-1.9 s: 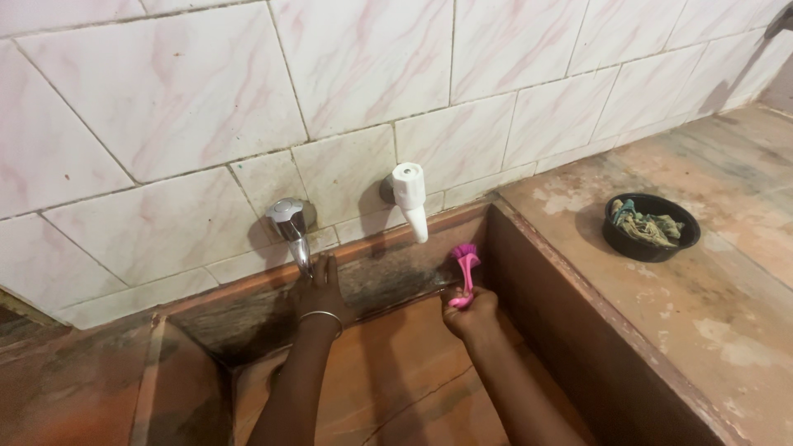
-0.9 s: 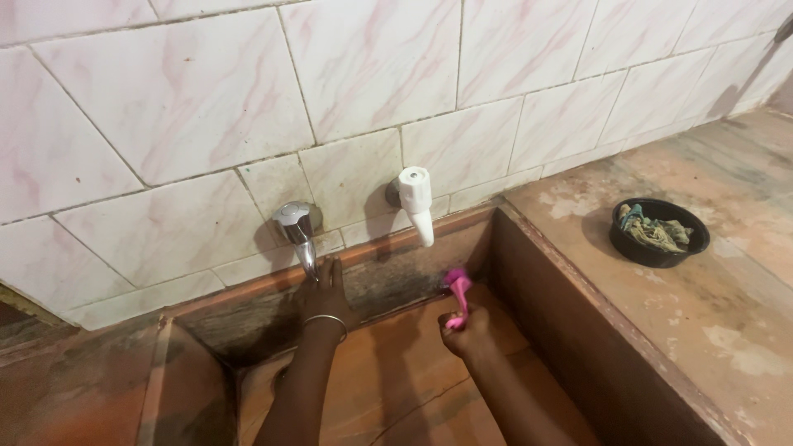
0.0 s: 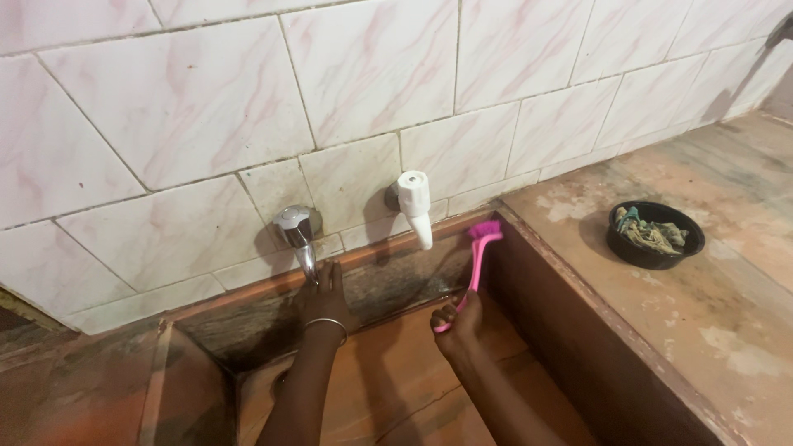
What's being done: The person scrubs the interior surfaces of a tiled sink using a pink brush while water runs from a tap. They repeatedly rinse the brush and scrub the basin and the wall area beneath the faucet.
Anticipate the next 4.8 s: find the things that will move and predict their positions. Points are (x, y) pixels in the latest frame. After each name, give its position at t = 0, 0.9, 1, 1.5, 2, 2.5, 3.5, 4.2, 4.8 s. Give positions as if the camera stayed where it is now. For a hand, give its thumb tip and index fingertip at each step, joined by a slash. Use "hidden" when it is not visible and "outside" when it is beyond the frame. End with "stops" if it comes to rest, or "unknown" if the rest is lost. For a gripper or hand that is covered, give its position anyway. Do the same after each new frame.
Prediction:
pink scrub brush: (476, 268) (468, 278) (466, 286) (472, 285) (478, 277) (478, 273) (476, 317) (466, 279) (456, 292)
right hand: (469, 294)/(458, 305) (458, 297)/(455, 311) (464, 303)/(453, 316) (471, 301)/(464, 314) (475, 302)/(468, 311) (475, 292)/(467, 306) (477, 333)/(470, 337) (443, 304)/(447, 307) (433, 316)/(437, 319)

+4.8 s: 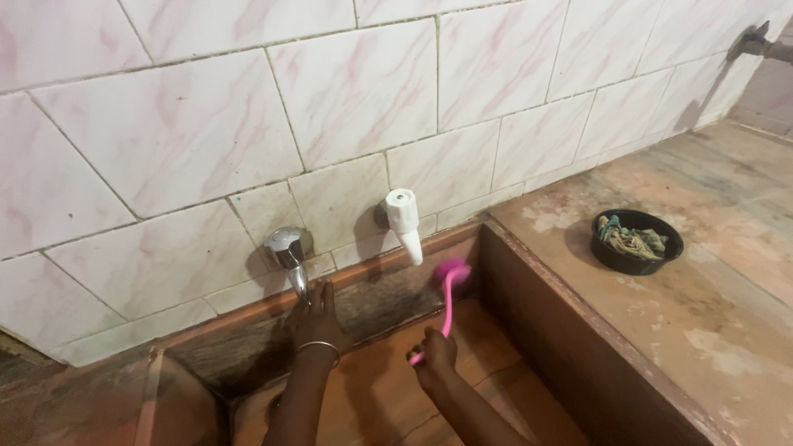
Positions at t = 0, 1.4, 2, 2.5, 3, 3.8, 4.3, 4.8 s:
pink scrub brush: (449, 306) (422, 323) (427, 307) (433, 346) (437, 321) (447, 312) (451, 303) (454, 300)
right hand: (427, 331)/(431, 335) (404, 357)/(406, 363) (415, 349)/(416, 352) (418, 360)/(422, 365) (416, 347)/(418, 351) (428, 338)/(429, 345) (430, 332)/(432, 338) (433, 331)/(435, 333)

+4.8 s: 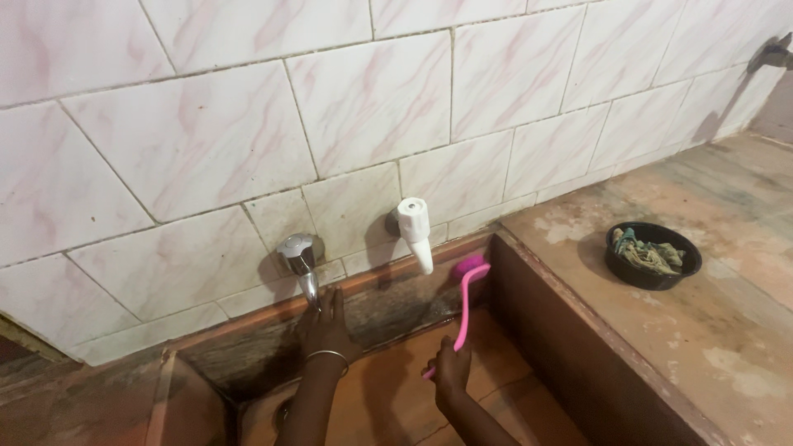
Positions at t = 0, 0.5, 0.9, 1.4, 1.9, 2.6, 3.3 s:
pink scrub brush: (466, 310) (467, 302) (464, 320) (474, 309) (478, 309) (466, 335) (439, 343)
right hand: (444, 340)/(446, 343) (446, 334)/(446, 342) (447, 341)/(447, 349) (453, 336)/(454, 345) (456, 338)/(456, 345) (450, 351)/(450, 356) (422, 372)/(437, 372)

